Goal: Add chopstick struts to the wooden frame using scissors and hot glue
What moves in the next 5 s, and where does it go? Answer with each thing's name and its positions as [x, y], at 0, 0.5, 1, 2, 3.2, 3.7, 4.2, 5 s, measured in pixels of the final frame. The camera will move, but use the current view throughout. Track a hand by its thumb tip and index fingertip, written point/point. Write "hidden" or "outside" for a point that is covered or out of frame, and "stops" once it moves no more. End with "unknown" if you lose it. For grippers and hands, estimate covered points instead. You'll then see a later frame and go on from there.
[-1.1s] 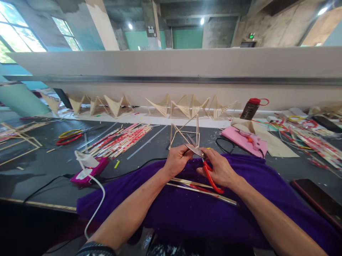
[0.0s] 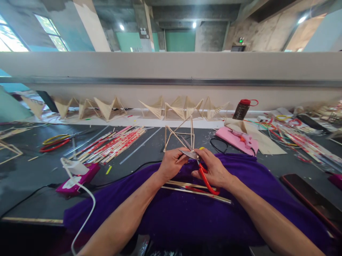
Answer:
left hand: [190, 156]/[193, 158] [188, 155]/[191, 155] [191, 156]/[192, 157] [192, 162]/[191, 149] [192, 162]/[191, 147] [191, 154]/[188, 151] stops
right hand: [195, 172]/[193, 153] [201, 169]/[193, 154] [201, 168]/[194, 154] [197, 169]/[200, 149] [200, 170]/[199, 161] [201, 170]/[200, 161] [200, 170]/[199, 161] [197, 174]/[200, 156]

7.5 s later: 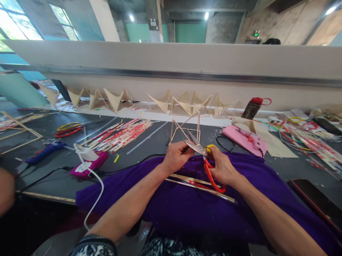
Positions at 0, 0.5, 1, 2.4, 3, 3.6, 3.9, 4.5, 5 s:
left hand: [195, 150]/[197, 150] [183, 136]/[186, 134] [182, 137]/[184, 140] [175, 131]/[173, 138] [193, 148]/[194, 143] [196, 149]/[195, 151] [197, 150]/[199, 151] [196, 150]/[199, 152] [197, 151]/[199, 154]
right hand: [207, 165]/[208, 158] [208, 164]/[210, 159] [206, 165]/[209, 160] [206, 164]/[209, 160] [204, 165]/[208, 160] [201, 168]/[204, 157] [203, 170]/[204, 155] stops

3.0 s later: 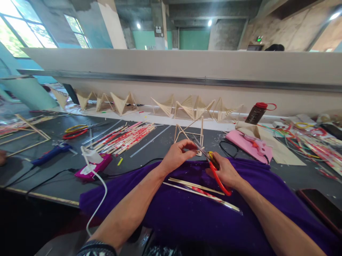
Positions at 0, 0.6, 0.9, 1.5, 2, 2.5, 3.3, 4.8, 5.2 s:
left hand: [197, 152]/[198, 148] [200, 154]/[199, 156] [201, 155]/[203, 156] [200, 155]/[203, 157] [201, 156]/[203, 159] [201, 157]/[203, 160] [195, 146]/[198, 146] [197, 157]/[196, 156] [190, 146]/[190, 145]
right hand: [208, 170]/[211, 165] [205, 173]/[208, 162] [207, 175]/[208, 160] [208, 175]/[208, 157] [207, 174]/[208, 159] [211, 172]/[211, 163] [212, 163]/[216, 161] [205, 173]/[211, 168] [207, 167]/[215, 166]

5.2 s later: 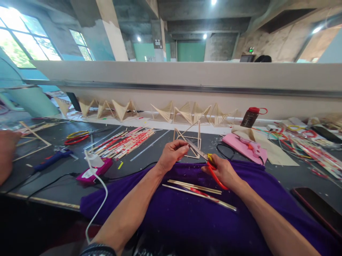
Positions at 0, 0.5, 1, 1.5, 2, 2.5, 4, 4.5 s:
red and yellow handled scissors: [208, 161] [208, 164] [207, 165] [213, 159] [210, 160] [209, 160] [215, 158] [234, 174]
wooden chopstick strut: hidden [164, 152] [165, 154] [168, 152] hidden hidden [172, 139] [157, 144]
left hand: [188, 147]/[188, 147] [157, 131]/[157, 130] [161, 130]/[163, 129] [175, 136]/[180, 134] [194, 151]/[194, 150] [194, 152]/[193, 151] [173, 132]/[174, 130] [153, 125]/[158, 123]
right hand: [205, 167]/[212, 167] [203, 173]/[210, 170] [204, 174]/[211, 172] [209, 166]/[213, 163] [208, 167]/[211, 160] [208, 168]/[210, 160] [210, 162]/[217, 163] [233, 183]/[241, 179]

